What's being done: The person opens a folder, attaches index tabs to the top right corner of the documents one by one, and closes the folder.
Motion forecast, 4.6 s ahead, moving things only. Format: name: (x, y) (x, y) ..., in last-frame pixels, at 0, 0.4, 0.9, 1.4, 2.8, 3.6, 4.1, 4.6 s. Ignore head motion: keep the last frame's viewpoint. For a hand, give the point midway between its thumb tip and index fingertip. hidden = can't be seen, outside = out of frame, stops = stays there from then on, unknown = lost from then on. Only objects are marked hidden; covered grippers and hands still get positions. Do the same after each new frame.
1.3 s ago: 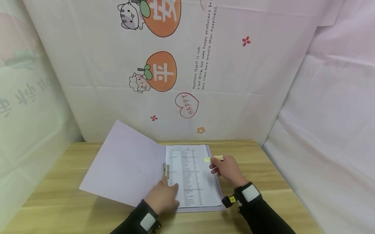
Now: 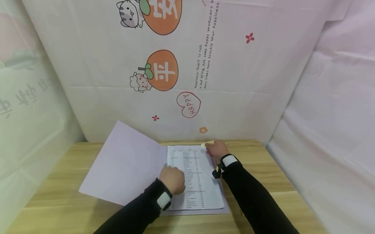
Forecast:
left hand: (184, 185) (198, 157) (203, 155) (204, 156) (205, 156) (204, 156) (203, 160) (196, 188)
right hand: (211, 144) (209, 144) (208, 147) (209, 147) (206, 146) (211, 152) (207, 155) (206, 158)

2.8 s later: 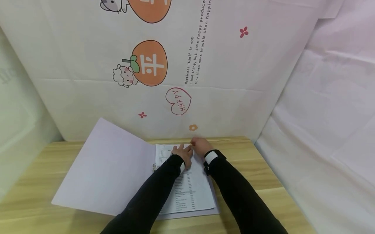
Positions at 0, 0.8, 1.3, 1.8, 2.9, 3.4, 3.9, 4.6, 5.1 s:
left hand: (195, 155) (194, 155) (194, 159) (186, 190) (181, 200) (186, 201) (194, 197) (188, 197) (189, 193)
right hand: (196, 145) (202, 150) (197, 154) (196, 157) (188, 191) (199, 193) (199, 193) (213, 183) (208, 194)

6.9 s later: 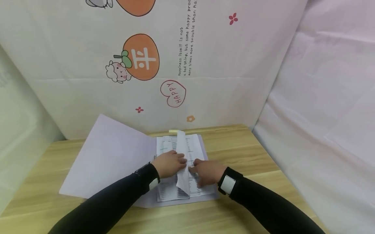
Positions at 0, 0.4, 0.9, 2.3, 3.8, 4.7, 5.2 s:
yellow index tab: (175, 131) (156, 138) (137, 133) (117, 128) stops
white printed page: (180, 164) (171, 165) (156, 166) (136, 167) stops
left hand: (186, 168) (175, 170) (151, 173) (170, 206) (171, 210) (170, 213) (173, 209)
right hand: (196, 179) (196, 179) (196, 179) (196, 179) (159, 150) (164, 181) (179, 189)

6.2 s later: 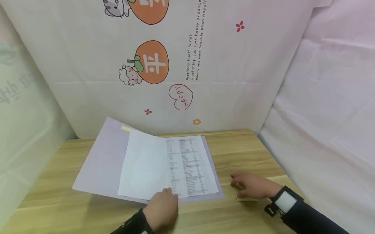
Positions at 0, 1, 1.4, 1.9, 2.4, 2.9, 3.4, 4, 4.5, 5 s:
yellow index tab pad: (247, 200) (237, 182) (215, 171) (188, 169) (185, 170) (184, 170) (185, 170) (180, 168) stops
left hand: (177, 208) (179, 203) (179, 201) (188, 173) (187, 168) (186, 169) (185, 168) (183, 169) stops
right hand: (237, 191) (241, 185) (218, 175) (191, 172) stops

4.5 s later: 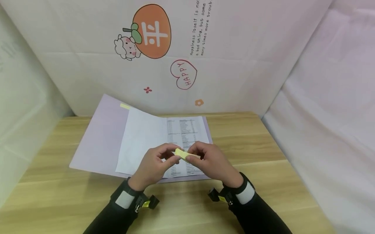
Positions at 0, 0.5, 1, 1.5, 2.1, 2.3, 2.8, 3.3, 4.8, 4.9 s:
yellow index tab pad: (184, 155) (182, 156) (173, 149) (188, 163) (194, 203) (193, 204) (209, 201) (241, 187) hidden hidden
yellow index tab: hidden hidden (186, 152) (202, 141) (225, 150) (229, 151) (229, 153) (234, 150) (224, 134) (218, 133)
left hand: (185, 154) (183, 155) (174, 146) (188, 162) (192, 207) (187, 211) (201, 213) (229, 200) (223, 171) (214, 159)
right hand: (190, 157) (191, 159) (195, 156) (212, 147) (234, 155) (238, 156) (238, 157) (243, 156) (231, 139) (226, 137)

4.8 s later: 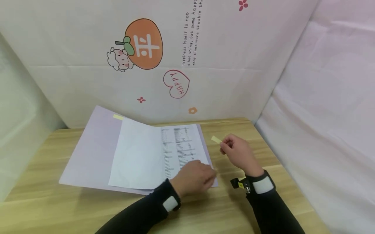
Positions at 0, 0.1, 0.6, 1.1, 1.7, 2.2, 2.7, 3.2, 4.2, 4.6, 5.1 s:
yellow index tab: (217, 140) (211, 139) (185, 148) (189, 148) (193, 145) (202, 135) (196, 127) stops
left hand: (217, 177) (208, 166) (182, 147) (183, 149) (183, 153) (179, 164) (179, 165) (179, 166) (178, 166) (177, 165) (192, 136)
right hand: (224, 145) (219, 143) (192, 150) (190, 151) (193, 147) (202, 136) (198, 128) stops

